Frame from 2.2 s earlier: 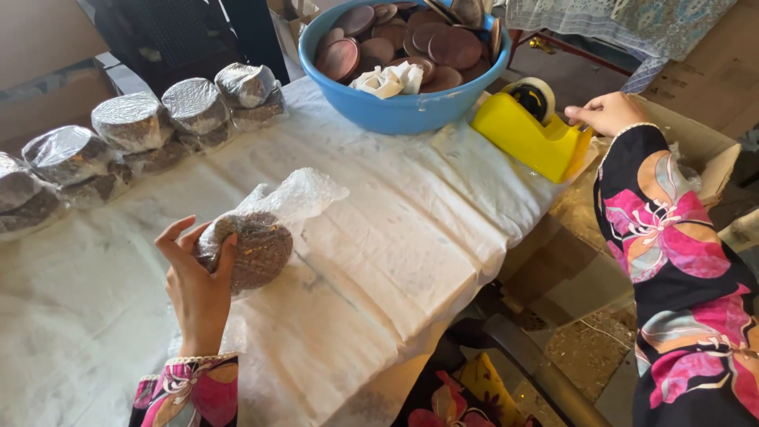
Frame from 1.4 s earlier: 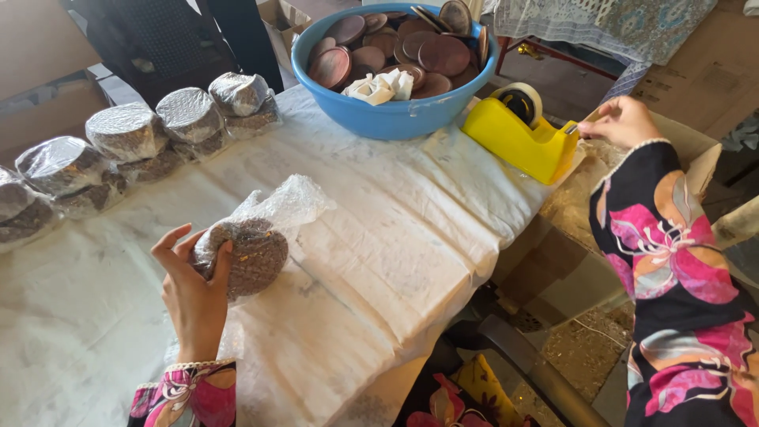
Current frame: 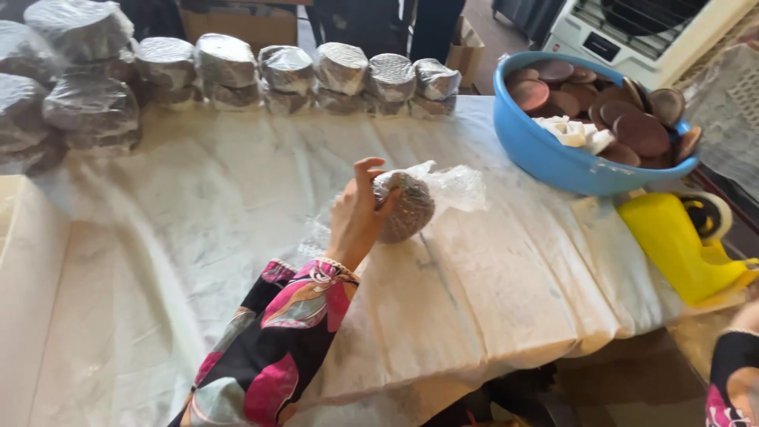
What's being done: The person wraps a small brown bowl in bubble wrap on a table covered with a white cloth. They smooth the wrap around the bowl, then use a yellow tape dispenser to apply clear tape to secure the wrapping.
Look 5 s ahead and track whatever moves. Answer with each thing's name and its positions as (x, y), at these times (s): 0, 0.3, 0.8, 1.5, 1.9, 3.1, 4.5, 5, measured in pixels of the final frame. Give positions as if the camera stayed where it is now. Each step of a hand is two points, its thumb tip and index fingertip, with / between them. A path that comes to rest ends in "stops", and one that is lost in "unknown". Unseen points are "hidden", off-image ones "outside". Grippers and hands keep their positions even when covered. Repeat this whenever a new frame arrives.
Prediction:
small brown bowl in bubble wrap: (404, 206) (410, 205) (406, 198) (412, 199) (408, 199) (399, 195) (433, 201) (421, 205)
left hand: (396, 190)/(376, 160) (401, 189)/(388, 167) (405, 197)/(405, 169) (410, 200)/(410, 170) (405, 197)/(405, 168) (402, 197)/(349, 155) (412, 193)/(389, 162) (414, 203)/(411, 188)
right hand: (755, 273)/(753, 268) (511, 196)/(520, 188) (418, 190)/(434, 185) (414, 186)/(434, 191) (412, 189)/(429, 194) (427, 197)/(420, 186) (459, 185)/(457, 175) (458, 167)/(439, 167)

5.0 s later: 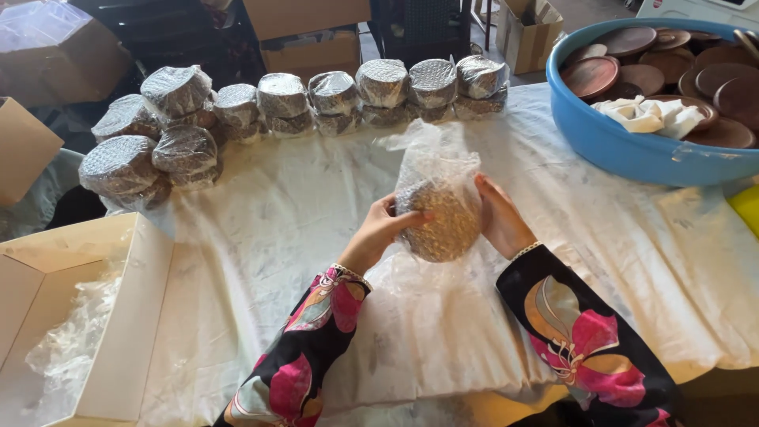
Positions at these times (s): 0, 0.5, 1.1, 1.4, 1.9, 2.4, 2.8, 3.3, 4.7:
small brown bowl in bubble wrap: (440, 218) (419, 207) (403, 205) (402, 201) (401, 202) (403, 195) (408, 194) (414, 199) (414, 193)
left hand: (429, 218)/(429, 201) (392, 193)/(405, 196) (395, 191)/(354, 178) (406, 262)/(383, 201) (421, 246)/(389, 232) (441, 248)/(434, 212) (441, 227)/(439, 213) (399, 279)/(410, 274) (423, 231)/(429, 230)
right hand: (477, 176)/(461, 175) (447, 195)/(440, 197) (431, 220)/(454, 200) (451, 234)/(453, 202) (448, 217)/(457, 213) (454, 204)/(449, 197) (469, 202)/(460, 195) (461, 221)/(454, 218) (444, 217)/(433, 207)

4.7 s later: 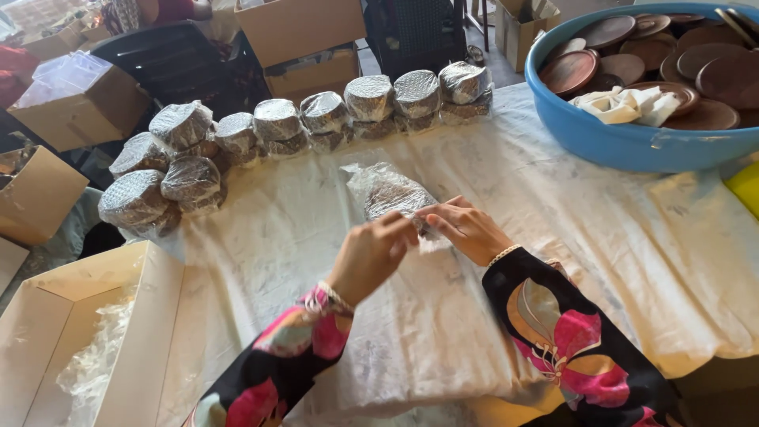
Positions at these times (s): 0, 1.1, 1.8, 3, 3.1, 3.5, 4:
left hand: (406, 241)/(411, 239) (399, 216)/(386, 216) (394, 208)/(386, 210) (389, 215)/(387, 201) (392, 212)/(386, 203) (385, 205)/(366, 184) (386, 200)/(374, 200)
right hand: (430, 225)/(420, 216) (422, 220)/(429, 218) (447, 218)/(447, 211) (422, 206)/(415, 197) (417, 209)/(409, 200) (407, 202)/(424, 176) (407, 192)/(421, 188)

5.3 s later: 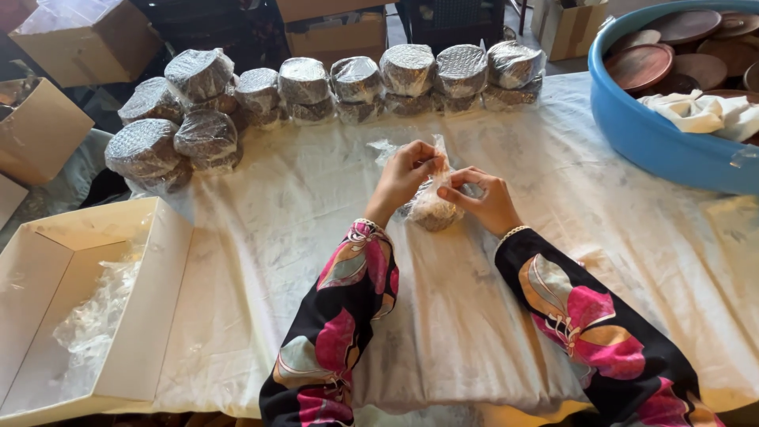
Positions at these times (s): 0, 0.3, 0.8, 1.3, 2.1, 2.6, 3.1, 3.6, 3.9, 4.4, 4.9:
small brown bowl in bubble wrap: (432, 198) (435, 197) (436, 198) (434, 200) (430, 198) (439, 189) (445, 186) (458, 175) stops
left hand: (438, 160)/(437, 156) (440, 159)/(438, 153) (453, 179)/(446, 165) (448, 183)/(447, 162) (444, 183)/(432, 150) (447, 181)/(416, 142) (454, 182)/(388, 136) (474, 191)/(429, 112) (465, 184)/(410, 150) (472, 198)/(425, 149) (465, 205)/(423, 158)
right hand: (443, 190)/(446, 184) (443, 195)/(443, 187) (446, 195)/(448, 189) (447, 194)/(453, 177) (447, 195)/(452, 184) (446, 184)/(473, 150) (457, 188)/(477, 156) (475, 199)/(481, 148) (474, 198)/(485, 143) (475, 204)/(496, 142) (475, 208)/(503, 139)

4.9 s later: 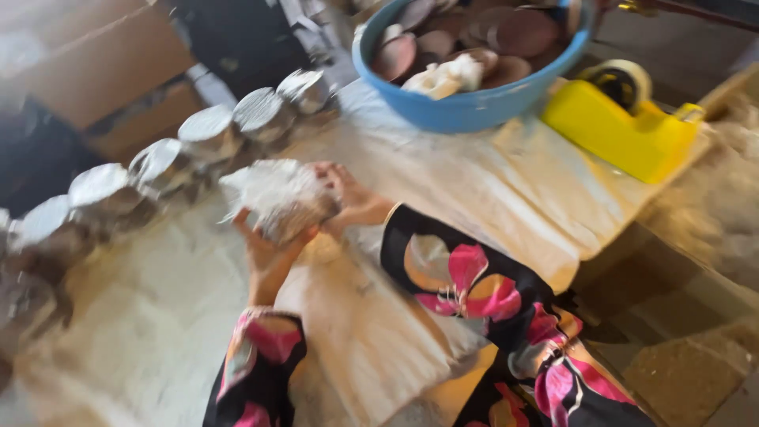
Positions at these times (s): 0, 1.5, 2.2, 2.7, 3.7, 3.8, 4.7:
small brown bowl in bubble wrap: (292, 209) (285, 225) (284, 219) (286, 220) (284, 218) (285, 217) (273, 219)
left hand: (313, 232)/(256, 209) (301, 239)/(234, 217) (298, 234)/(241, 218) (300, 234)/(243, 216) (297, 233)/(241, 216) (299, 233)/(244, 214) (291, 231)/(237, 212)
right hand: (321, 231)/(310, 164) (663, 109)/(658, 113) (677, 105)/(688, 99) (695, 110)/(717, 105) (679, 130)/(703, 126) (681, 131)/(703, 124) (384, 210)/(382, 191)

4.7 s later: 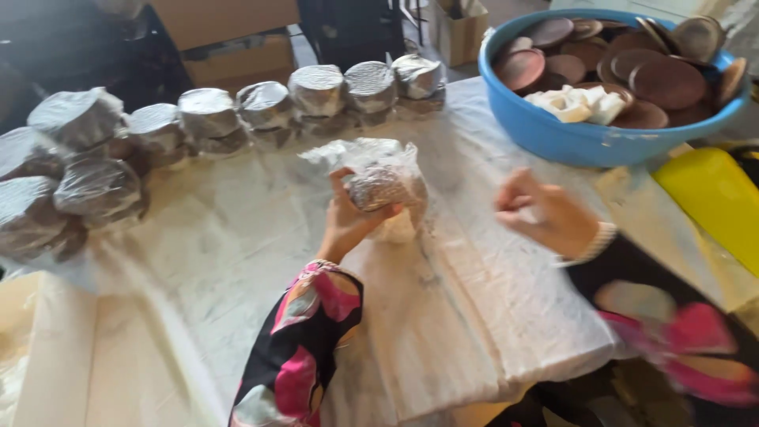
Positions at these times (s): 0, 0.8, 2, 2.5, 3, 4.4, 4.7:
right hand: (501, 217)/(507, 197) (410, 211)/(409, 196) (410, 213)/(413, 197) (407, 210)/(414, 194) (408, 208)/(424, 186) (415, 196)/(425, 168) (410, 203)/(428, 166)

